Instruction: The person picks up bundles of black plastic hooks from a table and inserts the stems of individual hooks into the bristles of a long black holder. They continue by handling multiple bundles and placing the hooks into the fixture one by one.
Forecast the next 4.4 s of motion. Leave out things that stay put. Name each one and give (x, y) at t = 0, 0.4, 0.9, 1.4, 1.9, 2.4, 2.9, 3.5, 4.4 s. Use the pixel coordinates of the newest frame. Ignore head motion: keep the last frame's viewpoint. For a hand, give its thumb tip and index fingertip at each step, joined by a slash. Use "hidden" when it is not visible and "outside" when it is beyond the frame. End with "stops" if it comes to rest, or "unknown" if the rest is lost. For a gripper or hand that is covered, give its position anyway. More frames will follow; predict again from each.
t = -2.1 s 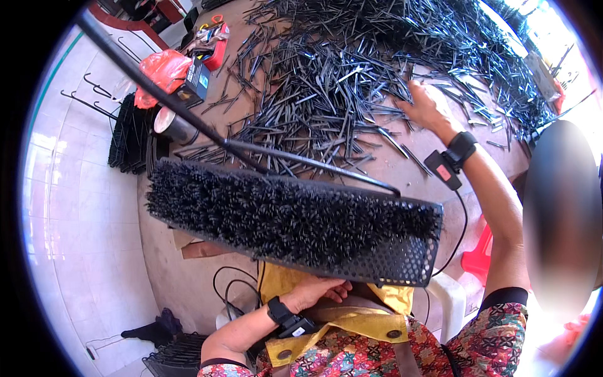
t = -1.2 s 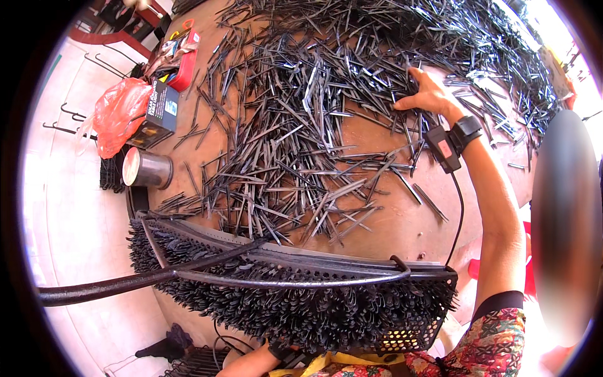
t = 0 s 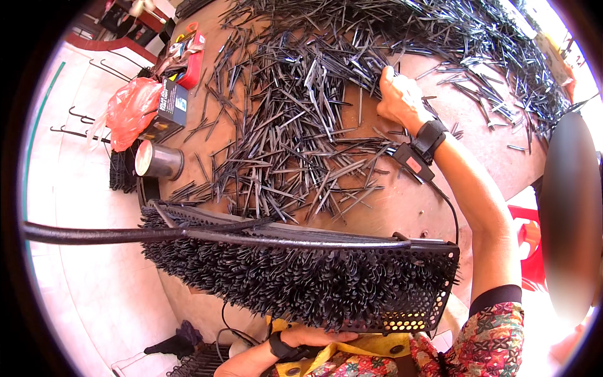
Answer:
bundle of black plastic hooks: hidden (395, 87) (397, 56) (362, 62) (361, 63) (344, 81) (348, 83) (376, 260) (326, 359)
left hand: (352, 330)/(363, 317) (346, 347)/(361, 334) (407, 231)/(414, 211) (400, 49)/(416, 78) (414, 54)/(394, 69) (378, 53)/(372, 64) (346, 53)/(345, 54) (406, 221)/(404, 201) (348, 364)/(354, 348)
right hand: (387, 96)/(393, 79) (412, 103)/(416, 85) (406, 85)/(416, 72) (379, 113)/(385, 72) (367, 106)/(374, 84) (375, 121)/(380, 89) (439, 128)/(444, 110) (441, 291)/(407, 301) (409, 361)/(397, 362)

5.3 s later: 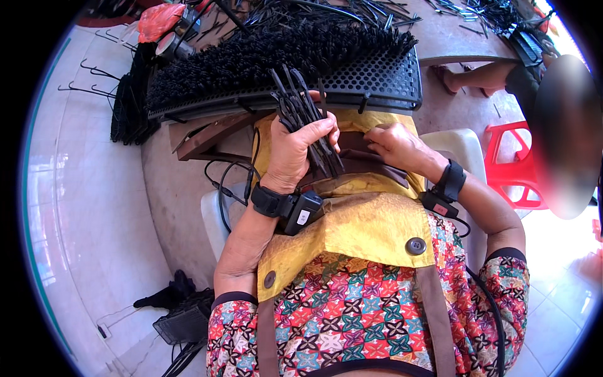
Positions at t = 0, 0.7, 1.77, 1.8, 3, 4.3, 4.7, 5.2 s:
bundle of black plastic hooks: (307, 123) (325, 135) (334, 133) (334, 133) (343, 135) stops
few black plastic hooks: hidden (396, 136) (368, 34) (368, 34) (411, 40) hidden hidden hidden
left hand: (329, 122)/(325, 98) (345, 142)/(341, 115) (354, 144)/(353, 124) (354, 143)/(353, 124) (362, 142)/(361, 132) (359, 147)/(361, 131) stops
right hand: (372, 148)/(370, 142) (395, 130)/(383, 115) (370, 38)/(371, 33) (369, 38)/(371, 33) (421, 31)/(422, 26) (359, 62)/(368, 48) (367, 123)/(363, 115) (373, 125)/(371, 116)

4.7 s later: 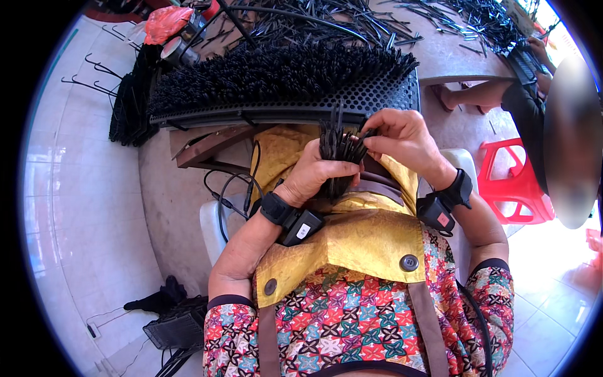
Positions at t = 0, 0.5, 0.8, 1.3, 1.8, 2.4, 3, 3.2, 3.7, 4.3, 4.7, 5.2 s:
bundle of black plastic hooks: (339, 154) (339, 155) (338, 156) (339, 158) (344, 160) (343, 159) (341, 160) (341, 160) (337, 160) (340, 160) (335, 154) (338, 131)
black plastic hook: hidden hidden hidden hidden (385, 116) (397, 55) hidden hidden hidden hidden hidden hidden
black plastic hook: hidden hidden hidden hidden hidden hidden hidden hidden (364, 159) (372, 156) (374, 141) (401, 92)
left hand: (357, 168)/(360, 154) (356, 164)/(358, 151) (356, 169)/(361, 152) (353, 169)/(363, 151) (357, 171)/(361, 153) (355, 169)/(359, 150) (353, 168)/(357, 147) (353, 167)/(357, 146) (350, 168)/(362, 151) (356, 169)/(363, 156) (355, 165)/(355, 144) (353, 128)/(356, 116)
right hand: (367, 143)/(363, 135) (373, 145)/(370, 136) (364, 149)/(364, 138) (363, 142)/(363, 137) (409, 100)/(412, 96) (401, 60)/(402, 54) (390, 65)/(384, 56) (387, 75)/(392, 63) (367, 148)/(365, 144) (387, 143)/(389, 144) (393, 129)/(395, 130) (420, 112)/(418, 102)

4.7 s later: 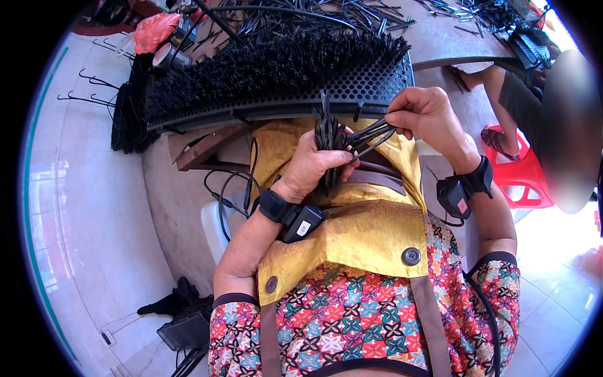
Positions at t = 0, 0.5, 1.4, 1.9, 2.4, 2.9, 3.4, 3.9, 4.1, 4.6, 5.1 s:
bundle of black plastic hooks: (330, 146) (332, 123) (337, 135) (335, 133) (338, 134) stops
black plastic hook: (369, 130) (393, 77) hidden hidden hidden hidden hidden hidden hidden hidden hidden
black plastic hook: hidden hidden hidden (403, 84) (401, 45) (383, 41) hidden hidden hidden hidden hidden
black plastic hook: hidden hidden hidden hidden hidden hidden hidden (374, 127) (408, 72) (401, 46) hidden
left hand: (351, 156)/(350, 134) (346, 118)/(350, 106) (358, 137)/(352, 121) (355, 135)/(350, 125) (359, 140)/(354, 132) (360, 142)/(354, 130) (360, 143)/(355, 133) (361, 144)/(356, 131) (360, 143)/(355, 131) (359, 140)/(355, 128) (361, 140)/(355, 126)
right hand: (389, 117)/(390, 117) (415, 97)/(412, 87) (377, 114)/(380, 113) (428, 71)/(427, 63) (407, 47)/(408, 37) (389, 44)/(388, 41) (388, 53)/(391, 43) (384, 99)/(381, 98) (430, 56)/(427, 51) (408, 41)/(406, 29) (379, 101)/(378, 83)

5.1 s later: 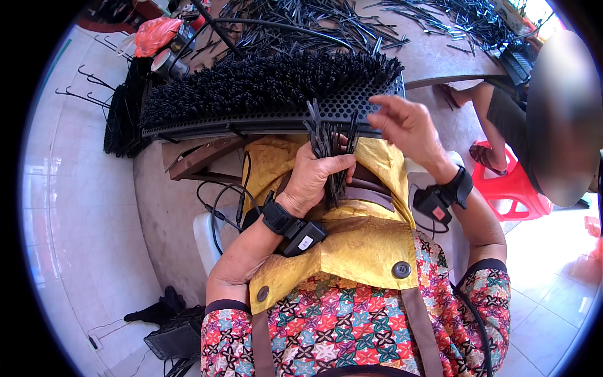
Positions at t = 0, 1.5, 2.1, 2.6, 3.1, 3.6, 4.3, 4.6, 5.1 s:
bundle of black plastic hooks: (331, 156) (327, 155) (335, 159) (334, 158) (330, 159) (330, 160) (338, 163) stops
black plastic hook: hidden hidden (370, 147) (384, 133) (410, 75) hidden hidden hidden hidden
black plastic hook: hidden hidden hidden (368, 150) (370, 148) (368, 147) (410, 79) (404, 77) hidden
left hand: (353, 158)/(348, 144) (349, 159)/(344, 146) (358, 165)/(356, 154) (357, 165)/(356, 156) (353, 164)/(351, 155) (353, 164)/(349, 154) (360, 168)/(360, 162) stops
right hand: (371, 120)/(371, 102) (387, 83)/(388, 74) (385, 127)/(386, 128) (407, 109)/(407, 111) (425, 68)/(430, 65) (400, 89)/(405, 84) (424, 66)/(430, 60) (414, 66)/(419, 58) (389, 93)/(391, 80)

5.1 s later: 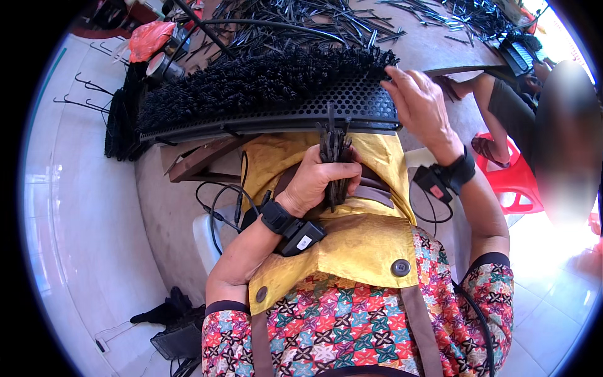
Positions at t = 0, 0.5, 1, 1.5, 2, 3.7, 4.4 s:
bundle of black plastic hooks: (336, 160) (336, 164) (331, 162) (332, 158) (327, 157) (322, 160) (319, 160)
black plastic hook: hidden hidden (343, 146) (351, 138) (354, 65) hidden hidden
black plastic hook: hidden hidden hidden hidden hidden (338, 150) (343, 60)
left hand: (357, 168)/(358, 161) (357, 175)/(363, 163) (352, 168)/(356, 160) (350, 160)/(356, 152) (349, 159)/(350, 152) (344, 165)/(342, 154) (337, 162)/(334, 149)
right hand: (385, 86)/(386, 72) (350, 125)/(341, 113) (347, 147)/(343, 139) (361, 124)/(358, 123) (357, 61)/(358, 55) (345, 156)/(345, 149) (346, 65)/(348, 56)

